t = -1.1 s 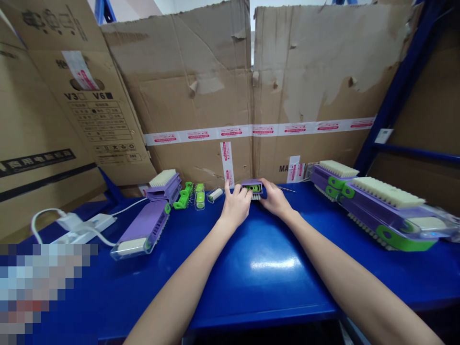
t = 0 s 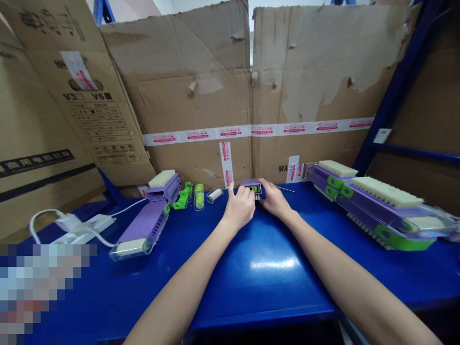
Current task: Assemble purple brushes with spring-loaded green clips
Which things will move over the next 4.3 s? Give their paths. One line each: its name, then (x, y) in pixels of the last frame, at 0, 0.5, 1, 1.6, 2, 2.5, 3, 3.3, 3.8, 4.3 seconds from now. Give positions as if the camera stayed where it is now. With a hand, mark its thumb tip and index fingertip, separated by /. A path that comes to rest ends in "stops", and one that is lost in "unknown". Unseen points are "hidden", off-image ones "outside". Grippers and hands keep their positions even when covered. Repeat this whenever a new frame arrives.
purple brush with green clip: (252, 187) (253, 188) (253, 188) (253, 188) (256, 187) (256, 188) (254, 195) (255, 197) (260, 197) (264, 198)
small green insert: (254, 189) (253, 188) (253, 187) (253, 188) (247, 180) (244, 181) hidden hidden hidden hidden
small white brush head: (214, 196) hidden hidden hidden hidden hidden (231, 189) (234, 195) (235, 195) (241, 197)
left hand: (253, 201)/(253, 195) (229, 192)/(229, 186) (232, 201)/(230, 193) (226, 201)/(225, 199) (220, 199)/(219, 197) (218, 200)/(221, 193) (232, 192)/(231, 180) (237, 197)/(236, 185) (239, 196)/(237, 186) (245, 197)/(243, 186)
right hand: (262, 197)/(255, 181) (263, 196)/(258, 180) (263, 196)/(258, 180) (262, 196)/(258, 180) (257, 195)/(258, 175) (255, 195)/(256, 175) (253, 200)/(247, 186) (253, 201)/(245, 187) (274, 182)/(271, 183) (276, 185)/(275, 186)

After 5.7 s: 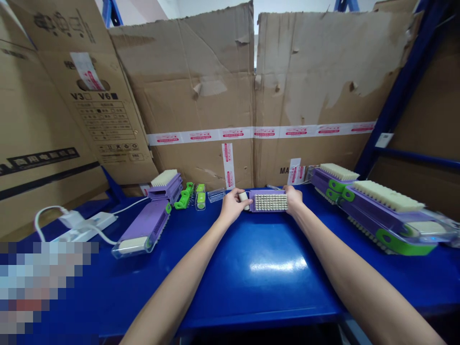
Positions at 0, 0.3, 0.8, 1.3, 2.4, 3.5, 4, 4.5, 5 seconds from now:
clear plastic cap: (216, 196) (216, 196) (216, 196) (216, 196) (216, 196) hidden (235, 201) (233, 198) (233, 204)
left hand: (254, 201)/(246, 193) (255, 200)/(249, 196) (252, 195)/(250, 190) (242, 186)/(250, 189) (242, 190)/(253, 193) (231, 200)/(228, 193) (236, 198)/(234, 195) (233, 192)/(231, 191) (230, 193)/(222, 190)

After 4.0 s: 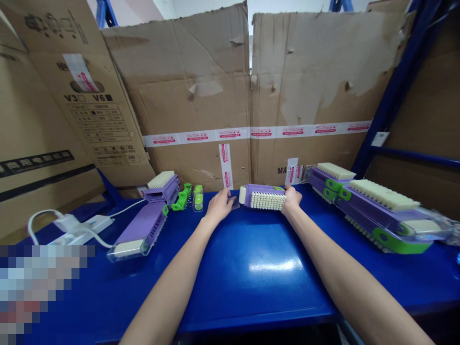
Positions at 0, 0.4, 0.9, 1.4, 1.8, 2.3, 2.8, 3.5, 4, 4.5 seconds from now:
purple brush with green clip: (265, 197) (261, 199) (264, 197) (264, 198) (262, 201) (261, 202) (259, 203) (259, 203) (262, 212) (260, 212)
left hand: (233, 199)/(232, 196) (231, 193)/(229, 192) (228, 193)/(220, 191) unknown
right hand: (284, 188)/(286, 188) (281, 188)/(282, 189) (283, 189)/(283, 190) (285, 189)/(285, 190) (279, 184)/(274, 187) (275, 185)/(271, 186) (271, 185)/(269, 187) (268, 187)/(266, 188) (269, 187)/(265, 191) (265, 189)/(262, 190)

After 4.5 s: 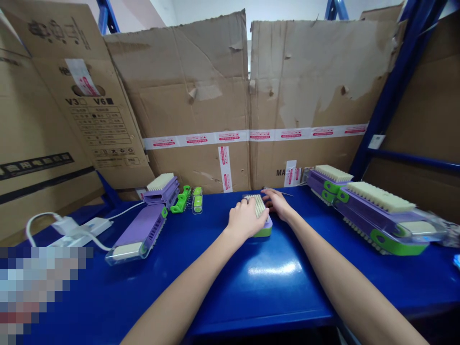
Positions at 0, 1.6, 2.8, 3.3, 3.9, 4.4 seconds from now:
purple brush with green clip: (259, 215) (256, 214) (231, 220) (223, 224) (174, 226) (121, 228)
purple brush with green clip: (140, 233) (149, 242) (156, 233) stops
left hand: (267, 210)/(254, 203) (151, 246)/(147, 227) (244, 226)/(222, 209) (231, 236)/(225, 215) unknown
right hand: (263, 191)/(261, 192) (263, 193)/(260, 193) (249, 204)/(241, 207) (261, 194)/(256, 193) stops

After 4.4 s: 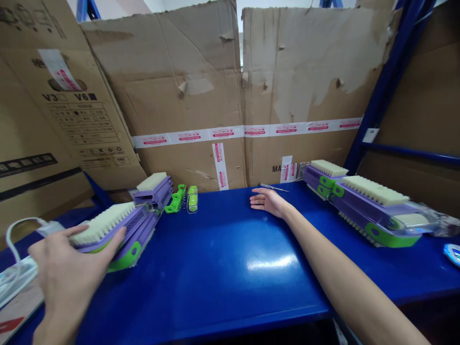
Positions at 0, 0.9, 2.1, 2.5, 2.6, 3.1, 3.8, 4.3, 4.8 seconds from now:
purple brush body with white bristles: (152, 186) (152, 186) hidden (160, 173) (170, 165) (237, 183) (235, 193) stops
metal spring: (184, 202) (184, 202) (184, 202) (184, 202) (184, 202) (184, 202) hidden hidden (181, 178)
left hand: (125, 227)/(92, 223) (133, 233)/(94, 224) unknown

